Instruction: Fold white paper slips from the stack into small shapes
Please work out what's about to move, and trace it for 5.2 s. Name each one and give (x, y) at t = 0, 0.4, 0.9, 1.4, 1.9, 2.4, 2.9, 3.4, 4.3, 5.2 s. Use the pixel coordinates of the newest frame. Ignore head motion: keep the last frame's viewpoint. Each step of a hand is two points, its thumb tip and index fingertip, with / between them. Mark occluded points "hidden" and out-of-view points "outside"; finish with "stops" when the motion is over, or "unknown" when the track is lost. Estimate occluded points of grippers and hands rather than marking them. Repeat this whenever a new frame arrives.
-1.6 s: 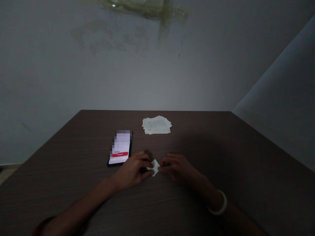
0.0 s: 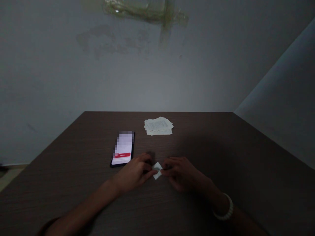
left hand: (155, 172)/(152, 176) (157, 171)/(152, 174) (158, 184)/(162, 178) (158, 181)/(160, 183) (158, 180)/(159, 185) (157, 181)/(157, 188) (156, 182)/(158, 188) (154, 173)/(161, 173) (152, 168)/(157, 168) (150, 170)/(156, 170)
right hand: (170, 175)/(163, 176) (168, 173)/(161, 174) (167, 169)/(163, 169) (163, 168)/(163, 168) (163, 169)/(162, 168) (164, 174)/(162, 169) (164, 173)/(162, 169) (166, 169)/(162, 167) (168, 168)/(159, 169) (169, 172)/(159, 170)

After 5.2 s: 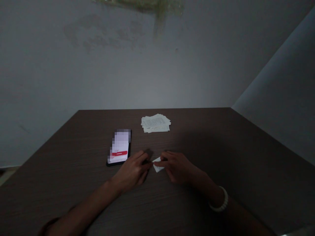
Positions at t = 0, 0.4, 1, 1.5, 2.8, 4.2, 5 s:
left hand: (147, 168)/(153, 168) (147, 166)/(151, 166) (147, 166)/(151, 167) (153, 166)/(151, 168) (154, 168)/(153, 167) (155, 172)/(160, 170) (153, 173)/(155, 172)
right hand: (166, 169)/(156, 167) (166, 168)/(157, 167) (167, 170)/(155, 166) (166, 166)/(157, 168) (170, 168)/(165, 167) (163, 164)/(160, 164) (164, 165)/(165, 162)

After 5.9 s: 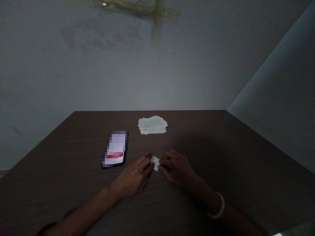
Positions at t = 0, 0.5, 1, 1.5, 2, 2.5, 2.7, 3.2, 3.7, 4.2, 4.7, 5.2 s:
left hand: (148, 174)/(155, 166) (147, 173)/(151, 169) (146, 173)/(150, 170) (147, 171)/(149, 172) (151, 169)/(149, 170) (151, 169)/(149, 169) (151, 169)/(150, 165) (149, 164)/(147, 169) (148, 168)/(150, 171) (148, 167)/(150, 170) (147, 166)/(148, 169) (148, 166)/(147, 169)

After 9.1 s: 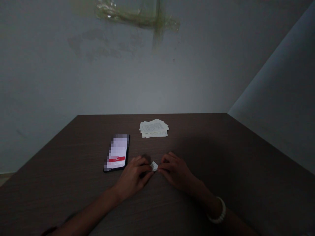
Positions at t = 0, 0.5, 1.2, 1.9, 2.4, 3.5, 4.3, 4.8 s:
right hand: (160, 170)/(159, 172) (160, 169)/(160, 169) (158, 167)/(160, 169) (157, 168)/(158, 168) (158, 169)/(158, 170) (158, 171)/(160, 170) (159, 168)/(157, 165) (157, 168)/(159, 171)

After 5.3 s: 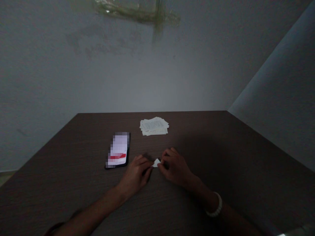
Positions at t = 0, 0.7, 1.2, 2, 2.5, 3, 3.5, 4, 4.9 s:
left hand: (152, 167)/(157, 167) (151, 172)/(156, 167) (148, 173)/(153, 174) (151, 168)/(156, 161) (152, 167)/(156, 162) (152, 168)/(155, 161) (152, 167)/(155, 161) (152, 168)/(155, 161) (150, 167)/(157, 161)
right hand: (160, 164)/(163, 167) (163, 167)/(156, 170) (162, 167)/(157, 168) (164, 165)/(157, 169) (168, 163)/(160, 165) (171, 162)/(163, 164) (171, 163)/(163, 164) (167, 168)/(158, 168) (167, 173)/(158, 171)

